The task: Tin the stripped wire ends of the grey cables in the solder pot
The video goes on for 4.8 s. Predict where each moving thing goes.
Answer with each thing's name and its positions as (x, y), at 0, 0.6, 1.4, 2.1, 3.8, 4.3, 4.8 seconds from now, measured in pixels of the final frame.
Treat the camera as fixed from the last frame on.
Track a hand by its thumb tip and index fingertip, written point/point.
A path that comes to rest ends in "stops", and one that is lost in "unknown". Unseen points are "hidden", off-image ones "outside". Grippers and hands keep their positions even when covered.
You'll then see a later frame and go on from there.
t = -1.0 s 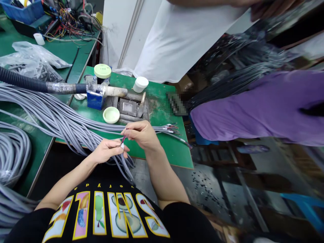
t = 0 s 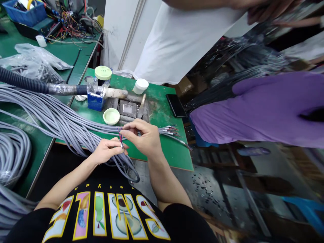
grey cable with stripped coloured wires: (123, 150) (122, 147) (117, 143) (132, 105) (146, 96) (150, 132) (146, 155)
left hand: (125, 149)/(128, 150) (125, 148)/(127, 150) (115, 133)/(119, 137) (99, 126)/(103, 125) (99, 127)/(103, 125) (120, 130)/(124, 132) (146, 147)/(140, 152)
right hand: (120, 130)/(122, 132) (124, 128)/(128, 135) (121, 147)/(113, 144) (119, 108)/(117, 111) (138, 98)/(137, 100) (145, 139)/(144, 130) (143, 155)/(143, 153)

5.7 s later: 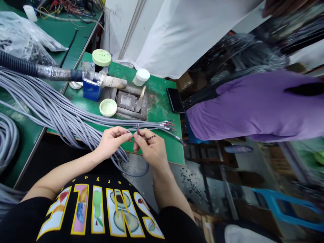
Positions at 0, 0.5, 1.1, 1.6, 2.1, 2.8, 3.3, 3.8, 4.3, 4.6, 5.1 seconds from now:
grey cable with stripped coloured wires: (142, 145) (141, 145) (138, 142) (138, 138) (137, 126) (137, 126) (135, 123) (134, 130) (138, 128) (138, 128) (150, 117)
left hand: (135, 135)/(129, 136) (131, 133)/(127, 132) (125, 130)/(125, 129) (124, 127)/(122, 129) (114, 132)/(116, 133) (115, 133)/(118, 135) (107, 119)/(105, 116) (116, 119)/(115, 122) (105, 124)/(107, 124) stops
right hand: (133, 135)/(133, 141) (132, 133)/(132, 139) (130, 131)/(130, 138) (129, 128)/(129, 131) (114, 107)/(118, 111) (109, 107)/(111, 109) (111, 104)/(116, 109) (111, 107)/(114, 113) (109, 108)/(111, 110) (111, 106)/(113, 108) (132, 100)/(134, 101)

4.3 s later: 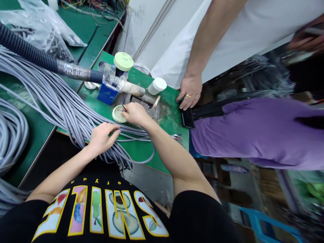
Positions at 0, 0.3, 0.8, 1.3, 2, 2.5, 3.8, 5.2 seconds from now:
grey cable with stripped coloured wires: (151, 138) (151, 138) (162, 128) (165, 127) (176, 158) (170, 161) (164, 153) (156, 138)
left hand: (120, 130)/(121, 130) (120, 130)/(121, 130) (120, 129)/(120, 129) (120, 129)/(121, 129) (127, 132)/(128, 132) (161, 138)/(153, 137) (149, 133)/(141, 135) (143, 135)/(142, 138)
right hand: (123, 112)/(123, 114) (125, 111)/(126, 112) (146, 107)/(147, 108) (148, 107)/(148, 109) (156, 130)/(149, 116) (151, 143)/(144, 121) (158, 139)/(152, 142) (162, 144)/(158, 141)

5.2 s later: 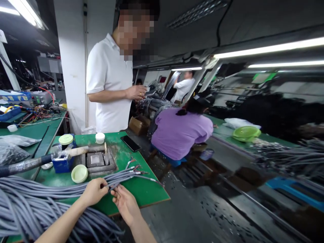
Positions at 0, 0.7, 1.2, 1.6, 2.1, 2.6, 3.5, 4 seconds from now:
grey cable with stripped coloured wires: hidden (157, 201) (121, 194) (125, 197) (123, 196) (121, 191) stops
left hand: (105, 186)/(107, 190) (113, 179)/(107, 181) (118, 178)/(118, 178) (124, 185)/(119, 191) (114, 180)/(112, 185) (115, 179)/(113, 182) (115, 178)/(113, 178) (114, 178)/(111, 180)
right hand: (115, 185)/(116, 184) (146, 198)/(135, 195) (122, 204)/(120, 220) (121, 197)/(120, 206) (119, 197)/(116, 200) (119, 186)/(116, 176) stops

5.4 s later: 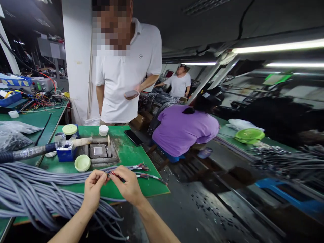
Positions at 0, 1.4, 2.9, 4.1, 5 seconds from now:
grey cable with stripped coloured wires: (115, 179) (107, 168) (107, 170) (121, 164) (114, 174)
left hand: (106, 174)/(106, 178) (75, 180)/(76, 184) (75, 179)/(76, 183) (75, 179)/(76, 184) (107, 170)/(107, 168)
right hand: (110, 174)/(110, 181) (88, 160)/(91, 162) (86, 162)/(88, 165) (106, 153)/(108, 155) (104, 168)/(108, 175)

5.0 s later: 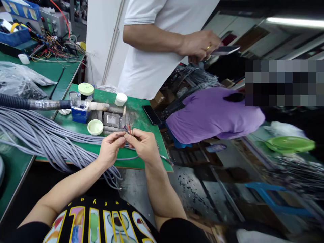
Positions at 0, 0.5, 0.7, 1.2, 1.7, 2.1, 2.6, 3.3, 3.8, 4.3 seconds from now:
grey cable with stripped coloured wires: (133, 142) (120, 151) (124, 147) (122, 149) (119, 150) (117, 148) (120, 148) (112, 147) (107, 155) (118, 146)
left hand: (126, 138)/(124, 136) (118, 135)/(118, 138) (120, 141)/(125, 138) (122, 149)/(125, 150) (118, 150)/(120, 150) (115, 149)/(117, 150) (115, 149)/(115, 151) (107, 143)/(110, 142) (101, 143)/(106, 144) (102, 141)/(109, 142)
right hand: (123, 134)/(125, 142) (119, 151)/(120, 160) (124, 146)/(126, 159) (122, 133)/(119, 139) (115, 134)/(116, 145) (112, 137)/(115, 141) (132, 122)/(126, 130) (120, 141)/(116, 144) (118, 149)/(109, 148) (109, 145)/(102, 142)

